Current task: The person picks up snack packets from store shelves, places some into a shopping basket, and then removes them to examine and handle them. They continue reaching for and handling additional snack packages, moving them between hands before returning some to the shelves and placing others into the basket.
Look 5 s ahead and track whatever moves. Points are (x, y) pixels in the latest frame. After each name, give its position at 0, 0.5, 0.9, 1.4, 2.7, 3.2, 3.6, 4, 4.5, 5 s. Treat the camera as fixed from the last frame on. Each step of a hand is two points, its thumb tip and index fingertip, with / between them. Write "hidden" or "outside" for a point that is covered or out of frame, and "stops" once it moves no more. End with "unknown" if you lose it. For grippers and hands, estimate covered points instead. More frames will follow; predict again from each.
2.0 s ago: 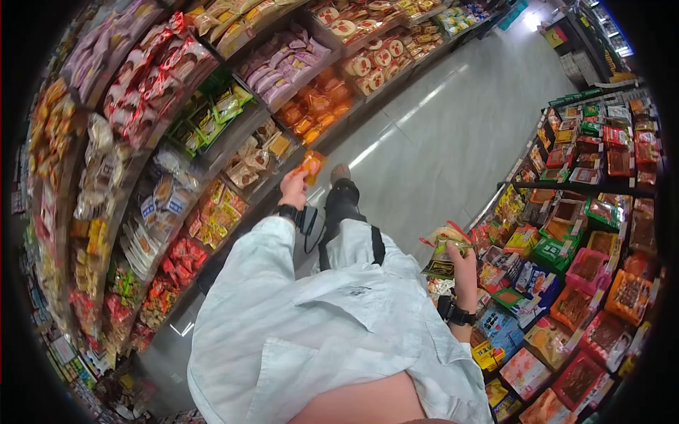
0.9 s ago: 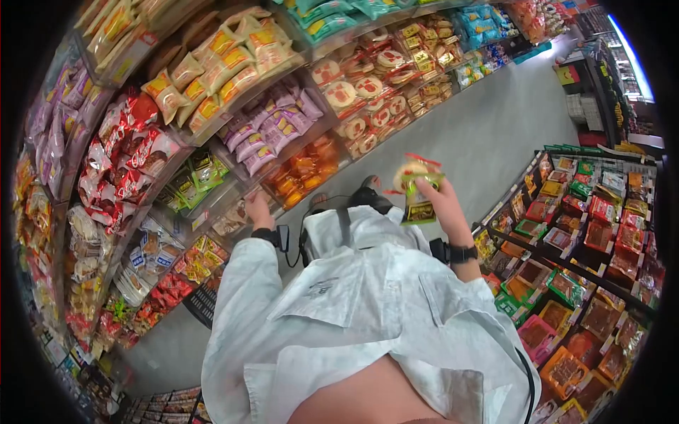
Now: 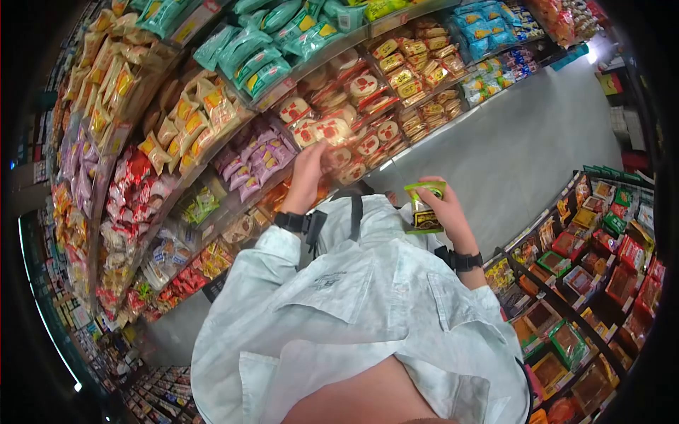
red and white round cracker packet: (330, 130) (336, 117) (339, 111) (339, 118) hidden hidden hidden hidden hidden hidden
green and black snack packet: (425, 207) (435, 196) (449, 154) (479, 128) (425, 300) (442, 279) (452, 258) (442, 264) (368, 310) (287, 324)
left hand: (321, 141)/(328, 152) (326, 106)/(330, 114) (333, 104)/(330, 93) (330, 104)/(327, 96) (416, 316)/(410, 313) (434, 311)/(429, 293) (449, 268)/(449, 256) (435, 274)/(433, 266) (369, 325)/(359, 315) (309, 354)/(287, 350)
right hand: (421, 189)/(420, 183) (438, 175)/(438, 173) (448, 134)/(446, 133) (475, 110)/(471, 112) (432, 299)/(424, 295) (459, 291)/(455, 286) (478, 255)/(474, 258) (462, 253)/(450, 240) (375, 318)/(369, 315) (296, 339)/(293, 334)

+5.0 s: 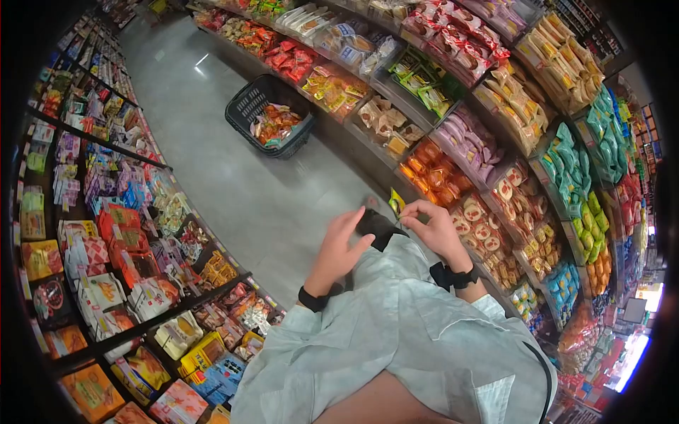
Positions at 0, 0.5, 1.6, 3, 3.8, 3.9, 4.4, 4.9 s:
green and black snack packet: (397, 204) (367, 122) (429, 83) hidden hidden hidden hidden hidden
left hand: (371, 240)/(362, 209) (359, 127)/(352, 127) (348, 90)/(344, 88) (195, 82)/(198, 84) (216, 131)/(213, 127) (216, 132)/(212, 129) (214, 136)/(210, 132) (213, 138)/(209, 134)
right hand: (405, 220)/(406, 215) (380, 125)/(373, 116) (389, 81)/(391, 81) (255, 83)/(256, 84) (261, 136)/(270, 126) (260, 137)/(268, 126) (265, 123)/(269, 111) (266, 122)/(275, 110)

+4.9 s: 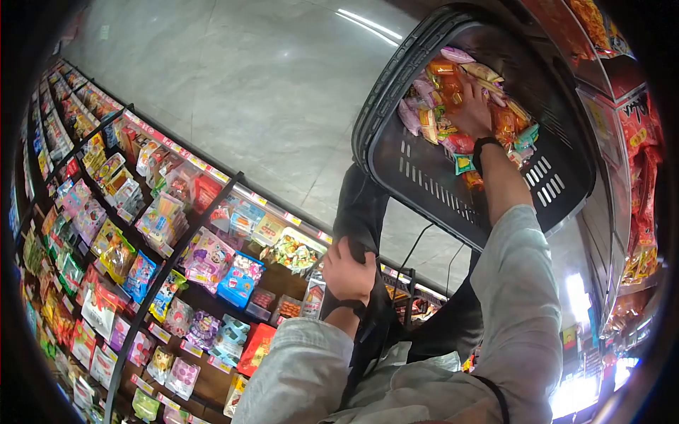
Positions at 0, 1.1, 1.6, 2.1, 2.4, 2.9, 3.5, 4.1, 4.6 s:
orange snack packet: hidden (552, 411) outside outside outside outside (575, 407) (618, 321) (616, 302)
orange snack packet: hidden outside outside outside outside outside outside (567, 417) (576, 410)
orange snack packet: hidden (516, 418) outside outside outside outside outside (576, 409) (585, 401)
orange snack packet: hidden outside outside outside outside outside outside (571, 413) (580, 405)
left hand: (365, 252)/(345, 238) (364, 202)/(354, 191) unknown
right hand: (448, 114)/(460, 75) outside/(559, 418) unknown

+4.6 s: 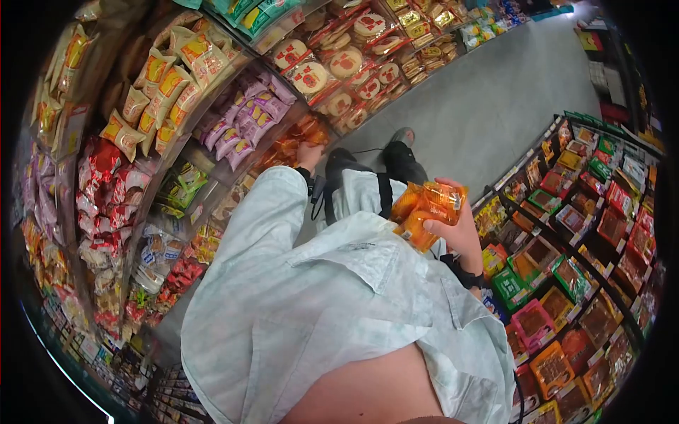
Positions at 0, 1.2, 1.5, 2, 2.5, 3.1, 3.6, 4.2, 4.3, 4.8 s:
orange snack packet: (418, 233) (430, 251) (380, 286) (326, 201) (275, 167) (272, 167) hidden hidden hidden hidden
orange snack packet: (408, 204) (409, 228) (351, 267) (317, 293) (286, 292) (267, 283) (238, 290) (248, 285) (253, 272) (281, 172)
orange snack packet: (442, 201) (389, 224) (335, 262) (301, 291) (273, 291) (254, 283) (225, 287) (234, 284) (230, 286) (237, 292)
left hand: (324, 145)/(315, 143) (403, 233)/(378, 201) (335, 271)/(329, 250) (296, 298)/(297, 279) (268, 299)/(270, 282) (247, 291)/(253, 275) (219, 294)/(224, 279) (234, 292)/(235, 275) (228, 293)/(230, 278) (236, 293)/(236, 288)
right hand: (425, 224)/(437, 181) (427, 249)/(391, 210) (375, 284)/(344, 265) (322, 205)/(313, 188) (282, 186)/(271, 159) (274, 171)/(267, 164) (269, 191)/(264, 180) (259, 290)/(252, 277) (265, 276)/(256, 264) (287, 180)/(281, 171)

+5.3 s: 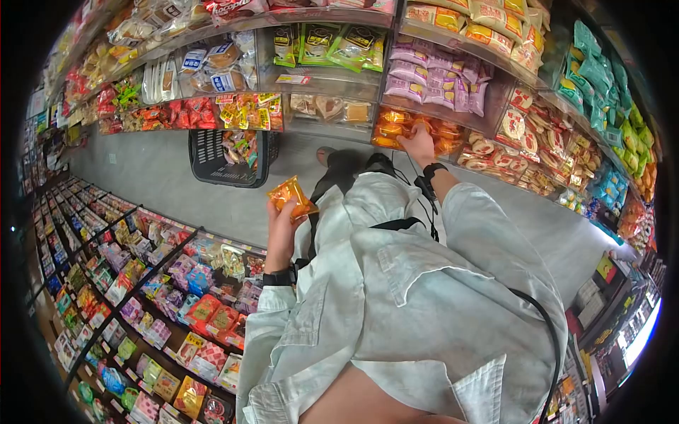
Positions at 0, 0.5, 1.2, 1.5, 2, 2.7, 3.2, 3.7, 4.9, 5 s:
orange snack packet: (292, 198) (351, 166) (425, 159) (433, 129) (433, 126) hidden hidden hidden hidden hidden
left hand: (292, 198)/(286, 190) (349, 176)/(349, 150) (300, 185)/(304, 175) (282, 196)/(285, 190) (305, 239)/(309, 234) (307, 266)/(309, 268) (333, 273)/(335, 274) (266, 268)/(272, 266) (211, 204)/(205, 203) (210, 204)/(205, 203)
right hand: (399, 138)/(413, 132) (385, 166)/(379, 156) (432, 161)/(429, 161) (434, 115)/(434, 112) (424, 118)/(428, 122) (409, 199)/(410, 201) (325, 189)/(327, 191) (243, 161)/(249, 160) (245, 149)/(254, 145) (251, 144)/(264, 129)

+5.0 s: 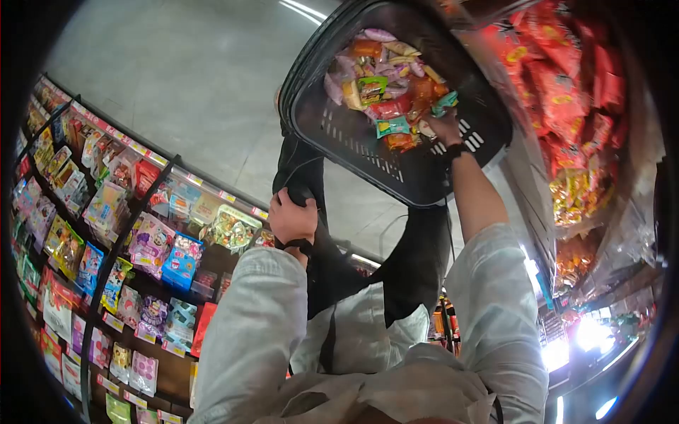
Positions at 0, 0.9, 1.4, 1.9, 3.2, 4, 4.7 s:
bunch of purple, yellow and teal snack packets: hidden (438, 103) (433, 99) (434, 102) (437, 106) (482, 198) outside
left hand: (306, 200)/(284, 188) (301, 200)/(284, 191) (300, 201)/(284, 192) (300, 200)/(283, 191) (296, 199)/(280, 190) (299, 185)/(284, 176) outside
right hand: (423, 115)/(450, 106) (424, 111)/(447, 100) (411, 99)/(445, 93) (411, 100)/(445, 95) (424, 102)/(447, 102) (471, 206)/(505, 178) outside

